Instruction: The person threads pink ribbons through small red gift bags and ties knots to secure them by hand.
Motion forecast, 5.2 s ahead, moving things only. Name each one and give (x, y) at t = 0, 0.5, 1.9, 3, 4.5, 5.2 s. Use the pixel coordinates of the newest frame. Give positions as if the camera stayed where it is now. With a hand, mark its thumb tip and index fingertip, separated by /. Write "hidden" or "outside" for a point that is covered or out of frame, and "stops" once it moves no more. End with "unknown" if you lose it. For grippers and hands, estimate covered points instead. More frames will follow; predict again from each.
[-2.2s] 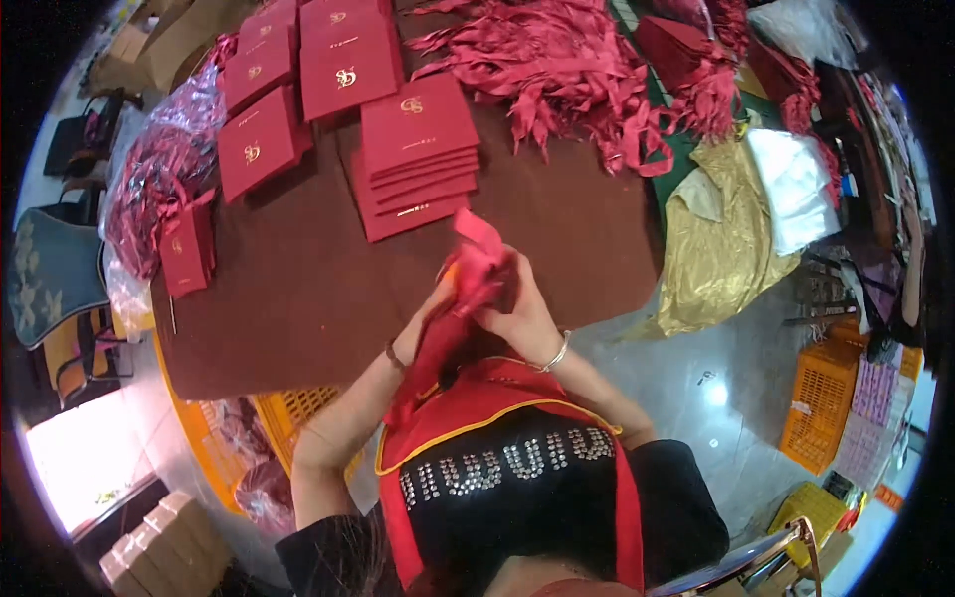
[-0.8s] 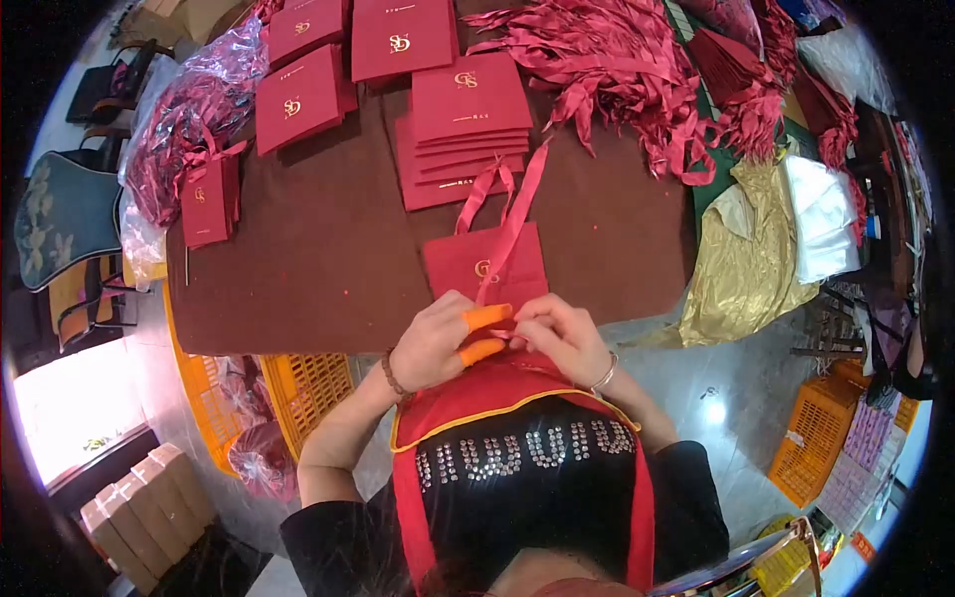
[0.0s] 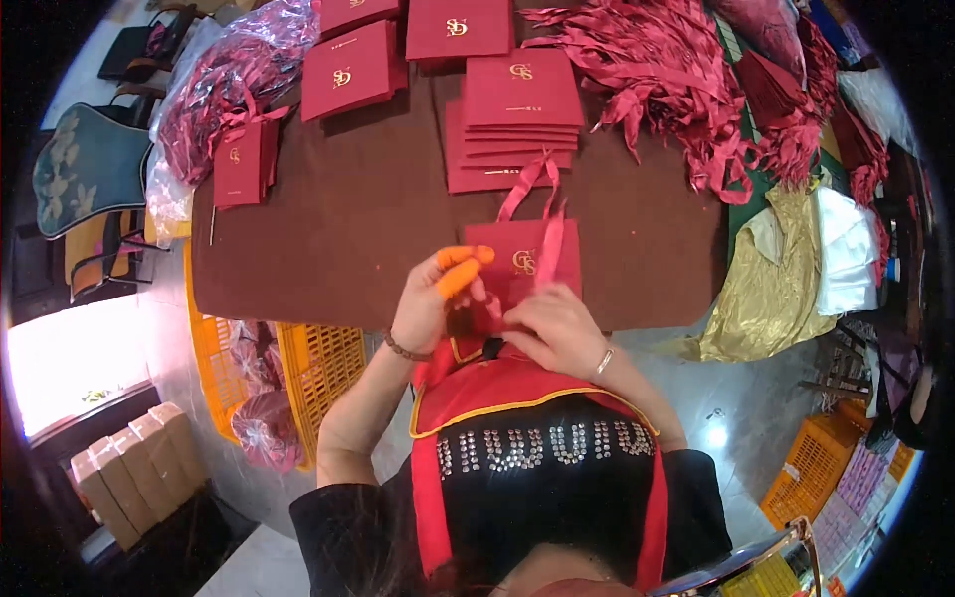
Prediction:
red gift bag with gold logo and ribbon handle: (522, 272) (522, 272) (521, 283) (511, 308) (520, 309) (515, 315)
pink satin ribbon: (548, 266) (466, 264) (423, 277) (423, 290) (434, 301) (428, 285)
left hand: (468, 262)/(483, 254) (345, 228)/(344, 224) (505, 257)/(509, 249) (503, 270)/(504, 262) (516, 295)/(514, 289) (524, 298)/(520, 277)
right hand: (512, 335)/(513, 321) (566, 291)/(561, 285) (548, 255)/(549, 225) (548, 294)/(552, 281) (550, 292)/(547, 284) (547, 300)/(542, 289)

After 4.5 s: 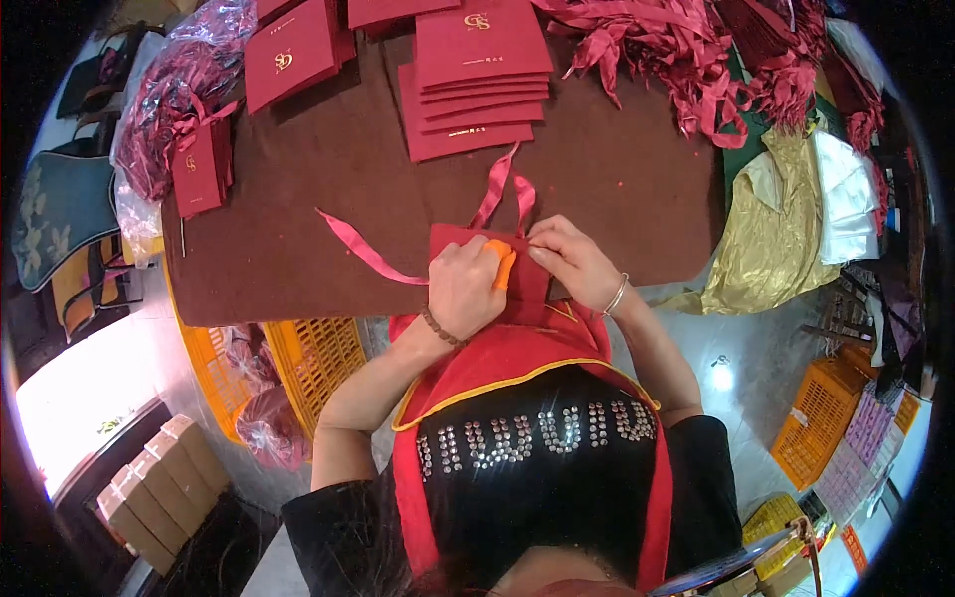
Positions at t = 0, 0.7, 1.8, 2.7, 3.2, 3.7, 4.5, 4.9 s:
red gift bag with gold logo and ribbon handle: (504, 278) (500, 285) (489, 293) (486, 281) stops
pink satin ribbon: (412, 279) (402, 265) (443, 269) (488, 306) (483, 290) (490, 290) (512, 295) (512, 297)
left hand: (500, 263)/(497, 257) (508, 266)/(501, 244) (516, 247)/(525, 204) (387, 229)/(382, 226) (435, 223)/(418, 226) (436, 246)/(433, 226) (458, 252)/(453, 246) (458, 254)/(455, 248)
right hand: (535, 256)/(531, 248) (533, 266)/(526, 254) (531, 270)/(531, 258) (547, 246)/(544, 232) (503, 241)/(500, 226) (499, 237)/(502, 227) (492, 244)/(491, 233) (494, 248)/(491, 237)

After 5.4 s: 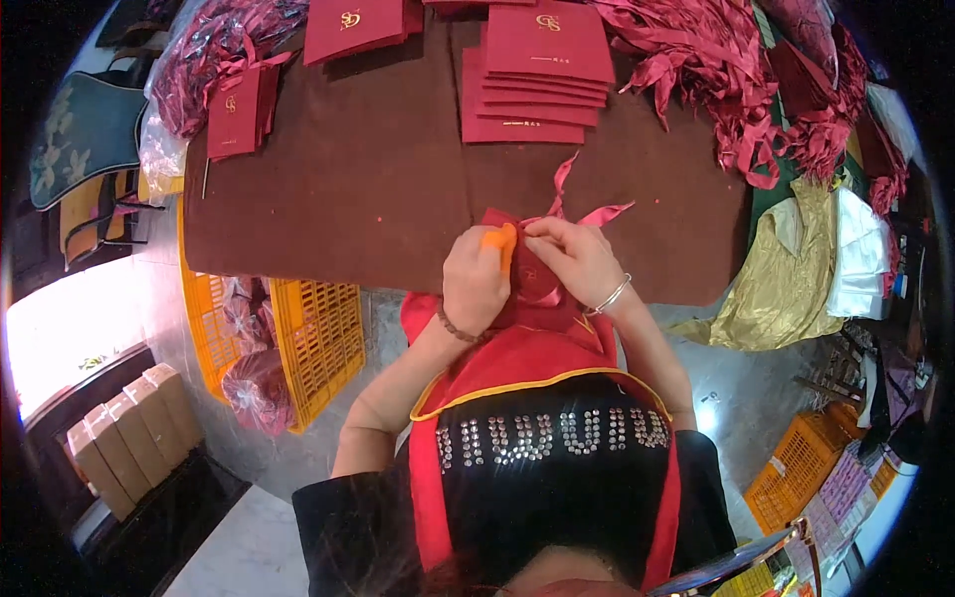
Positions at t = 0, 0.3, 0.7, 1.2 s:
red gift bag with gold logo and ribbon handle: (521, 273) (515, 275) (499, 288) (496, 289)
pink satin ribbon: (543, 300) (536, 299) (505, 320) (506, 320)
left hand: (503, 248)/(503, 234) (493, 228)/(499, 207) (497, 245)/(491, 239) (494, 262)/(480, 250)
right hand: (532, 246)/(530, 232) (530, 252)/(532, 229) (515, 276)/(517, 262) (513, 279)/(514, 266)

